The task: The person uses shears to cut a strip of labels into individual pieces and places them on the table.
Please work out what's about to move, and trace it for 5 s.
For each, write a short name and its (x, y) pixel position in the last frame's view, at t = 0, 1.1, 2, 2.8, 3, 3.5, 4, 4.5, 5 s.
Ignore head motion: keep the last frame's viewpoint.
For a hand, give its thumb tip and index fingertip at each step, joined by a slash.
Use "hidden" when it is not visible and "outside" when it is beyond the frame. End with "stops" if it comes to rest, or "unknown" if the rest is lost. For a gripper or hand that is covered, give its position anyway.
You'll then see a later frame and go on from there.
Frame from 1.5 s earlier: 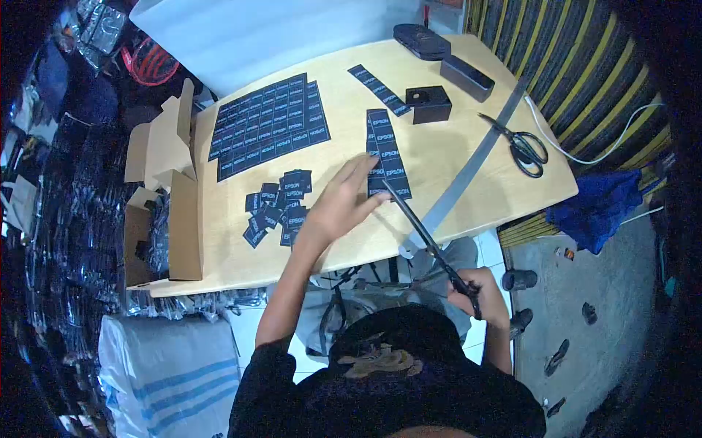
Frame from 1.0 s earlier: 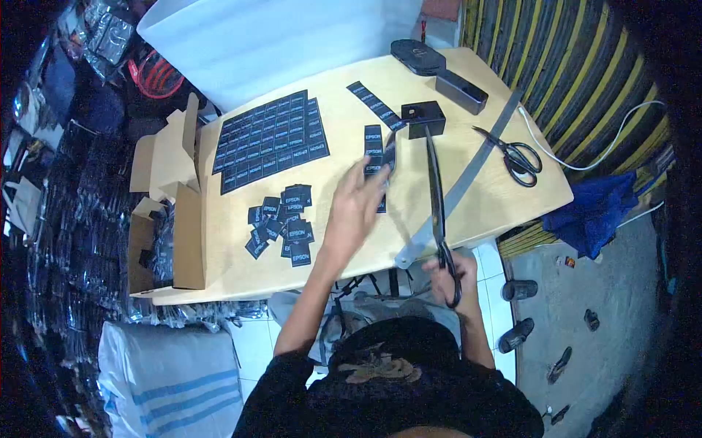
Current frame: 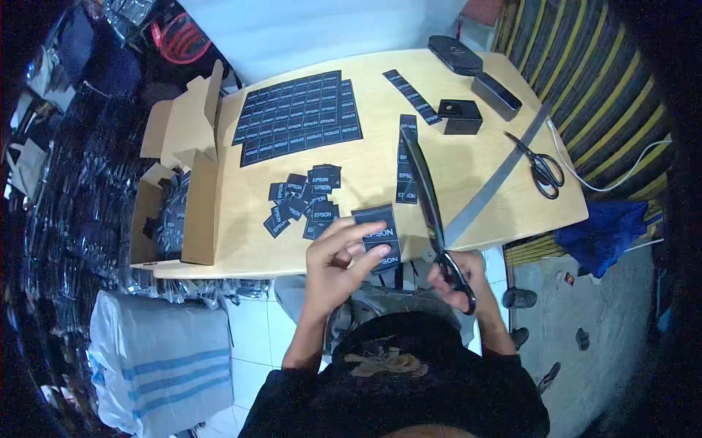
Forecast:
large black shears: (435, 228) (434, 273) (432, 268) (397, 209) (396, 197) (425, 230) (430, 274) (424, 280) (421, 278)
black EPSON label strip: (378, 238) (380, 262) (377, 259) (374, 250) (382, 251) (348, 248) (333, 246) (355, 270) (357, 270)
left hand: (383, 254)/(379, 224) (383, 281)/(393, 234) (377, 275)/(389, 230) (375, 247)/(371, 207) (380, 253)/(365, 207) (348, 259)/(335, 226) (334, 268)/(327, 227) (350, 287)/(356, 249) (354, 285)/(358, 245)
right hand: (449, 303)/(432, 279) (480, 333)/(468, 292) (470, 313)/(479, 289) (394, 278)/(402, 266) (385, 253)/(392, 252) (432, 311)/(439, 275) (464, 335)/(456, 288) (462, 333)/(458, 300) (459, 331)/(457, 298)

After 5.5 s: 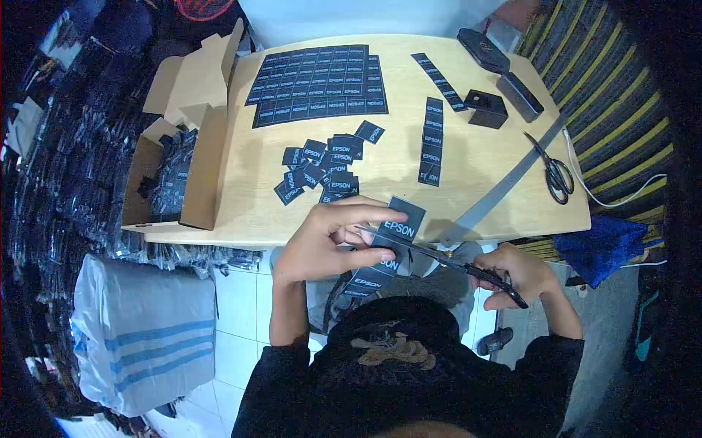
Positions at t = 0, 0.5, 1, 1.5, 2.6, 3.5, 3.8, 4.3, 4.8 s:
large black shears: (446, 260) (442, 257) (431, 241) (443, 218) (478, 192) (481, 205) (471, 243) (457, 277) (455, 277)
black EPSON label strip: (386, 250) (385, 246) (367, 234) (322, 210) (448, 248) (411, 256) (394, 242) (401, 265) (405, 267)
left hand: (387, 260)/(398, 219) (384, 251)/(396, 216) (369, 238)/(377, 201) (326, 193)/(324, 158) (376, 219)/(345, 239) (406, 261)/(401, 228) (398, 251)/(393, 205) (401, 277)/(412, 232) (402, 277)/(417, 236)
right hand: (482, 316)/(480, 285) (478, 307)/(484, 285) (463, 281)/(478, 267) (464, 262)/(476, 253) (451, 250)/(463, 239) (453, 271)/(450, 245) (486, 318)/(480, 279) (496, 337)/(489, 296) (493, 332)/(488, 297)

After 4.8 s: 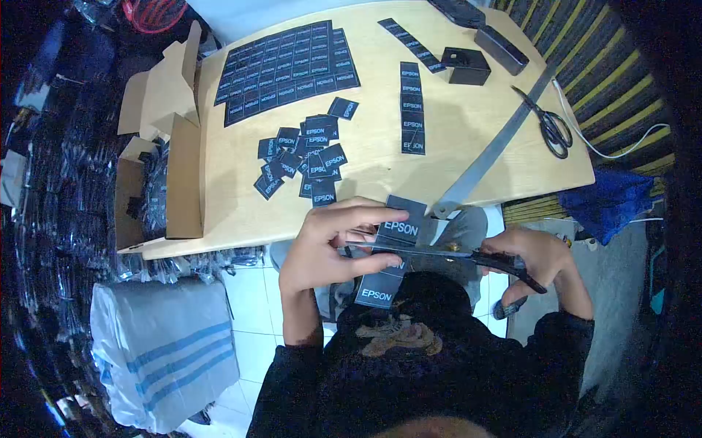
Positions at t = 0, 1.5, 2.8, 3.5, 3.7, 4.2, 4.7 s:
large black shears: (452, 253) (440, 206) (396, 132) (442, 241) (438, 239) stops
black EPSON label strip: (392, 252) (325, 195) (374, 188) (343, 198) (361, 212) (376, 218) (379, 218)
left hand: (390, 262)/(401, 216) (331, 195)/(296, 134) (373, 201)/(371, 176) (350, 236)/(347, 184) (360, 247)/(365, 196) (373, 252)/(380, 204) (374, 252)/(384, 204)
right hand: (500, 311)/(491, 272) (451, 267)/(465, 248) (387, 192)/(396, 193) (486, 304)/(473, 256) (491, 304)/(474, 259) (486, 300)/(477, 262) (483, 294)/(479, 259)

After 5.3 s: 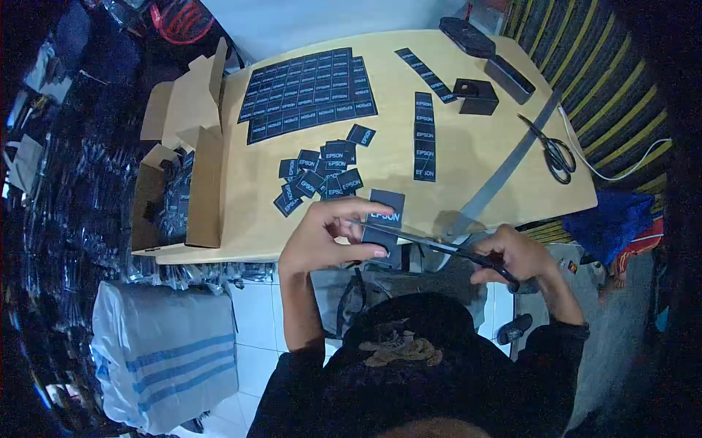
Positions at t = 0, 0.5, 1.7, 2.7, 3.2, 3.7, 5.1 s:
large black shears: (441, 245) (473, 240) (476, 211) (494, 205) (476, 248) (468, 247) (389, 173)
black EPSON label strip: (424, 136) (424, 136) (436, 119) (398, 191) (405, 220) (412, 226) (387, 222)
left hand: (382, 256)/(388, 213) (340, 173)/(306, 132) (429, 127)/(431, 117) (408, 217)/(397, 173) (405, 246)/(413, 194) (411, 251)/(426, 200) (396, 212)/(376, 163)
right hand: (474, 289)/(487, 269) (490, 287)/(503, 275) (474, 263)/(478, 257) (509, 288)/(481, 234) (513, 313)/(505, 273) (506, 307)/(501, 273) (397, 237)/(400, 227)

